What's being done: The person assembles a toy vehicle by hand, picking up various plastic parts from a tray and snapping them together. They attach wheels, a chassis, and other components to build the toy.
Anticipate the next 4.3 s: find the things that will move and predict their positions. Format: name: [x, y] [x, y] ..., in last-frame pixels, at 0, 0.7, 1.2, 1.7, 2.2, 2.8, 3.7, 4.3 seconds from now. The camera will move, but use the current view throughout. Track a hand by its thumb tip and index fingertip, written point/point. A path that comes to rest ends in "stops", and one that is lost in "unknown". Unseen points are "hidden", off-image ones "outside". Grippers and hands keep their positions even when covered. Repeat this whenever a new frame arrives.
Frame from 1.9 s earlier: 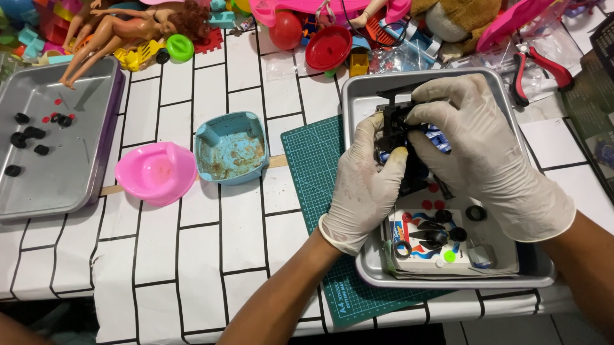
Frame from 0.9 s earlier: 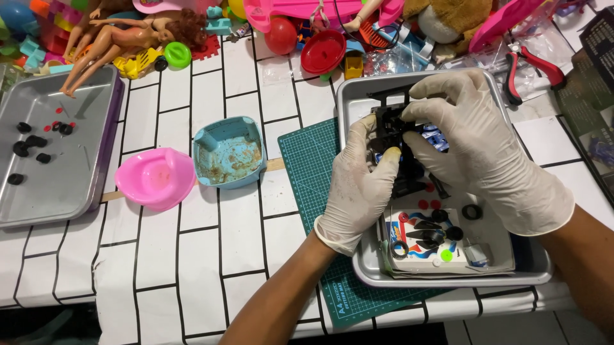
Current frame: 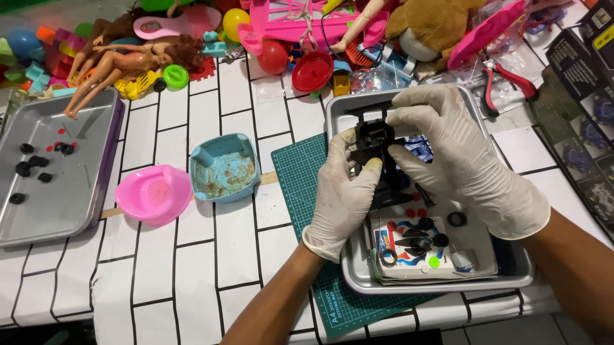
left hand: [377, 160]/[366, 131] [383, 161]/[366, 130] [379, 158]/[365, 127] [382, 163]/[366, 128] [386, 169]/[368, 128] [383, 167]/[365, 128] [376, 167]/[358, 124] [374, 162]/[361, 125]
right hand: [396, 145]/[393, 117] [388, 149]/[384, 126] [386, 153]/[380, 132] [386, 151]/[380, 131] [390, 151]/[386, 132] [393, 141]/[393, 124] [377, 147]/[382, 143] [385, 149]/[380, 134]

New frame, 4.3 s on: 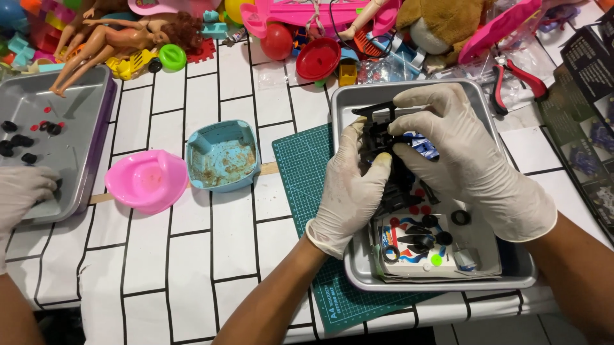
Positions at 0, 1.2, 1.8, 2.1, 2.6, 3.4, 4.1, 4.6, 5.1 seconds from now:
black toy car chassis: [387, 153] [385, 158] [371, 146] [370, 148] [334, 132] [322, 125] [331, 125] stops
small silver motor: [464, 260] [464, 260] [464, 260] [464, 260] [464, 260] [475, 204] hidden hidden hidden
blue toy car body shell: [419, 148] [419, 148] [419, 148] [419, 148] [419, 148] [419, 148] [415, 143] [409, 145] [425, 162]
left hand: [386, 155]/[374, 116] [382, 156]/[365, 114] [368, 148]/[352, 106] [365, 149]/[351, 107] [327, 136]/[316, 96] [314, 129]/[301, 92] [324, 131]/[311, 95] stops
right hand: [398, 143]/[395, 126] [395, 142]/[387, 128] [411, 122]/[413, 76] [420, 120]/[425, 74] [436, 205]/[431, 208] [458, 216]/[447, 198] [469, 170]/[442, 169] [454, 175]/[438, 156] [444, 253]/[439, 242]

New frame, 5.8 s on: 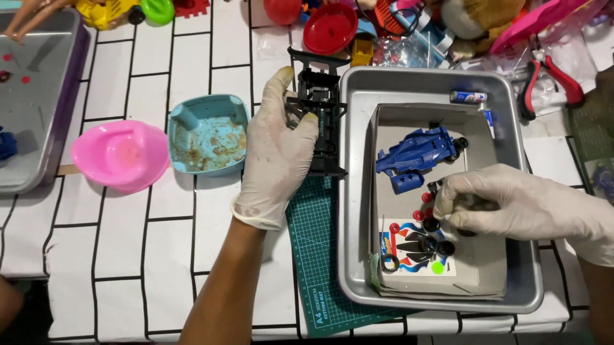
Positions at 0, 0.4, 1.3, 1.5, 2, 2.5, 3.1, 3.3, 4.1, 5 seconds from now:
black toy car chassis: [319, 113] [320, 121] [327, 170] [324, 158] stops
small silver motor: hidden hidden [561, 137] [543, 146] [494, 170] [472, 165] [463, 165] [462, 165] [448, 184] [514, 107]
tiny white pinion gear: hidden hidden hidden hidden [416, 153] [409, 155] [411, 149] [411, 150] [398, 171] hidden
left hand: [308, 116]/[289, 69] [304, 127]/[285, 77] [342, 129]/[324, 132] [407, 171]/[412, 164] [426, 174]/[432, 174] [423, 175]/[427, 164] [426, 168]/[428, 156] [426, 170]/[427, 158] [416, 183]/[414, 177] [446, 212]/[444, 215]
right hand: [446, 220]/[449, 228] [464, 199]/[471, 209] [500, 142]/[503, 126] [440, 164]/[441, 142] [464, 171]/[462, 131] [446, 171]/[441, 139] [438, 170]/[433, 141] [440, 171]/[433, 141] [435, 189]/[420, 165] [484, 105]/[493, 86]

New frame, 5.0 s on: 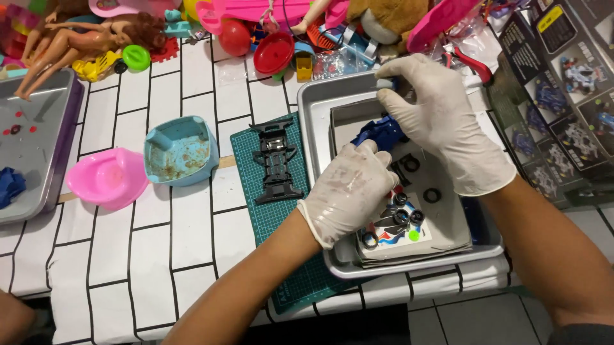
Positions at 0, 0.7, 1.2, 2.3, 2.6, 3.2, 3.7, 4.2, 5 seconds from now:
small silver motor: [386, 84] [369, 106] [348, 129] [353, 140] [354, 146] [355, 149] [356, 151] [359, 121] [351, 138]
left hand: [380, 186]/[379, 188] [333, 134]/[331, 117] [333, 141]/[335, 132] [334, 154]/[329, 148] [337, 158]/[333, 152] [334, 162]/[341, 138] [339, 162]/[344, 143] [329, 143]/[334, 122] [333, 148]/[333, 151]
right hand: [382, 90]/[381, 73] [359, 117]/[353, 95] [347, 138]/[338, 117] [351, 147]/[342, 137] [352, 152]/[342, 144] [354, 156]/[343, 140] [356, 158]/[344, 137] [357, 135]/[349, 110] [348, 146]/[339, 131]

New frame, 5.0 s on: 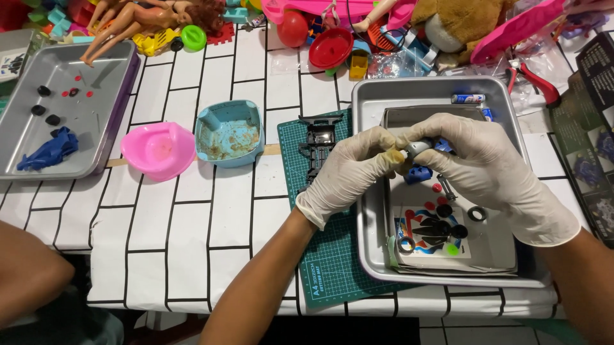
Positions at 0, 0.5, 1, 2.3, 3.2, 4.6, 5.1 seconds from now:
black toy car chassis: [319, 150] [319, 150] [319, 150] [311, 142] [395, 169] [397, 172] [400, 170]
small silver motor: [418, 148] [422, 151] [410, 142] [425, 131] [407, 140] stops
tiny white pinion gear: hidden hidden [396, 142] [412, 133] [393, 139] hidden hidden
left hand: [401, 155]/[398, 158] [404, 158]/[402, 163] [395, 147]/[398, 151] [300, 131]/[301, 110] [388, 160]/[384, 123] [391, 145]/[392, 138] [390, 143]/[393, 134]
right hand: [414, 155]/[405, 138] [417, 159]/[408, 140] [413, 159]/[403, 129] [428, 144]/[420, 125] [407, 153]/[408, 127] [406, 150]/[407, 134] [408, 153]/[409, 128]

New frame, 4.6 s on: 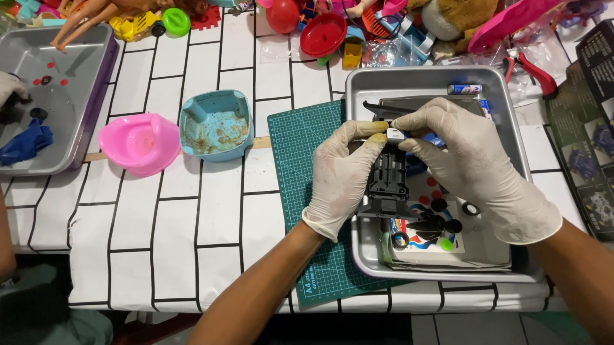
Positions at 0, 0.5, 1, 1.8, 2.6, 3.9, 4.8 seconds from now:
black toy car chassis: [390, 165] [392, 162] [391, 165] [390, 167] [370, 142] [309, 133] [328, 201]
small silver motor: [395, 135] [396, 132] [395, 137] [395, 139] [371, 118] hidden hidden
neon green gear: [446, 244] [446, 244] [446, 244] [446, 244] [446, 244] [446, 244] [426, 156]
left hand: [383, 136]/[385, 128] [382, 134]/[386, 124] [384, 136]/[387, 129] [388, 140]/[389, 130] [372, 123]/[330, 83] [305, 105]/[276, 83] [363, 127]/[359, 109]
right hand: [399, 141]/[400, 124] [401, 144]/[402, 119] [396, 143]/[401, 126] [404, 141]/[407, 129] [427, 116]/[438, 109] [468, 218]/[453, 212] [428, 161]/[430, 155]

